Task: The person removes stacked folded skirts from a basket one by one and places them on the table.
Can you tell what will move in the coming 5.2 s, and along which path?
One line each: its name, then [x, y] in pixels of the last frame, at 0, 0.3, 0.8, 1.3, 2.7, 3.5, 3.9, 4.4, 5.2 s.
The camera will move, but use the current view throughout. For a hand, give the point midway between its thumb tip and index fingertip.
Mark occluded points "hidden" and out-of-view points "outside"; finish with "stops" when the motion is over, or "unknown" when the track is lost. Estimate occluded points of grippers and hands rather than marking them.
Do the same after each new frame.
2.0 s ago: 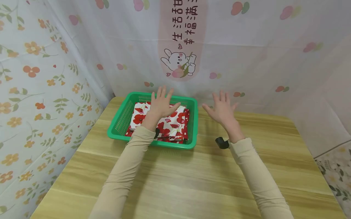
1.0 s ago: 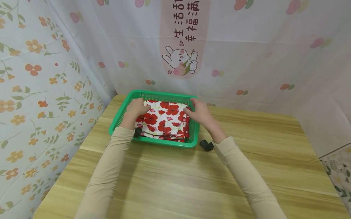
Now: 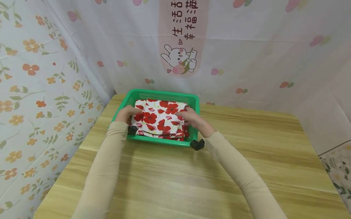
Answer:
white skirt with red flowers: [159, 118] [159, 118] [159, 118] [160, 116] [182, 109] [212, 113] [226, 115] [239, 124] [243, 136]
left hand: [141, 113] [139, 114] [140, 115] [139, 113] [161, 103] [189, 106] [201, 108] [215, 115] [222, 131]
right hand: [182, 111] [181, 115] [178, 120] [177, 114] [210, 106] [241, 111] [256, 114] [268, 121] [267, 135]

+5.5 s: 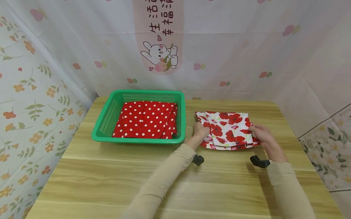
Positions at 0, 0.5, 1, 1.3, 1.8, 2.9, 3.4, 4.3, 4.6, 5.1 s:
red polka-dot skirt: [146, 120] [146, 120] [146, 120] [146, 120] [146, 120] [146, 120] [146, 120] [146, 120] [146, 120] [137, 117]
left hand: [207, 128] [203, 126] [209, 133] [209, 128] [203, 123] [149, 112] [126, 110] [124, 105] [123, 109] [126, 114]
right hand: [250, 129] [252, 131] [249, 130] [243, 125] [222, 119] [184, 114] [171, 113] [167, 104] [167, 108] [167, 109]

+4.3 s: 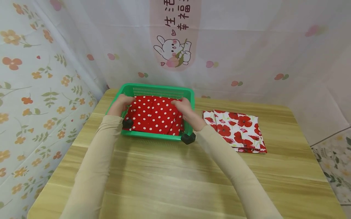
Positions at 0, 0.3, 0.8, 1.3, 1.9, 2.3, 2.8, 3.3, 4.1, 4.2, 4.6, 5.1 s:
red polka-dot skirt: [155, 115] [155, 115] [155, 115] [155, 115] [154, 114] [153, 114] [152, 114] [152, 113] [153, 105] [154, 104] [151, 106] [144, 116]
left hand: [134, 99] [133, 103] [135, 108] [137, 110] [136, 106] [134, 105] [134, 107] [134, 106] [132, 96] [132, 95] [128, 97] [119, 105]
right hand: [177, 101] [176, 104] [176, 106] [174, 109] [173, 109] [174, 111] [172, 111] [173, 110] [175, 100] [175, 99] [173, 101] [170, 112]

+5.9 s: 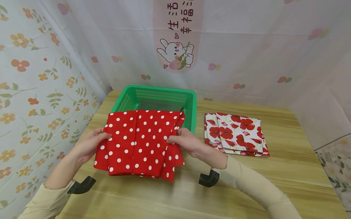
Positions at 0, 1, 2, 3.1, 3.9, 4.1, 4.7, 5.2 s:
red polka-dot skirt: [141, 142] [137, 177] [141, 178] stops
left hand: [113, 134] [113, 167] [115, 168] [116, 155] [127, 113] [130, 106] [137, 99] [141, 98]
right hand: [169, 139] [161, 172] [170, 178] [175, 169] [169, 128] [168, 121] [167, 106] [169, 102]

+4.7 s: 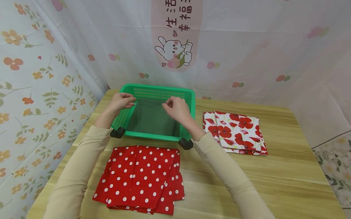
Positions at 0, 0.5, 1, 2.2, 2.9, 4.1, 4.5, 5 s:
dark green skirt: [155, 118] [155, 118] [155, 118] [156, 117] [156, 116] [156, 108] [161, 111] [173, 117]
left hand: [135, 98] [138, 97] [140, 101] [138, 110] [140, 110] [141, 99] [147, 103] [156, 109]
right hand: [166, 105] [168, 100] [170, 107] [175, 110] [172, 114] [181, 101] [186, 104] [200, 111]

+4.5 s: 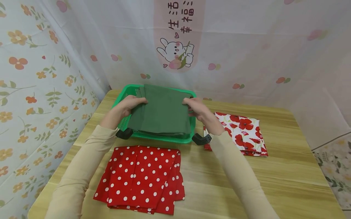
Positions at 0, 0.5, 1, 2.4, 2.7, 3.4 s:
dark green skirt: [163, 111] [175, 117] [190, 127] [232, 166] [233, 175] [230, 183]
left hand: [148, 103] [157, 109] [173, 117] [213, 154] [215, 163] [211, 172]
right hand: [187, 104] [201, 112] [216, 122] [259, 166] unknown

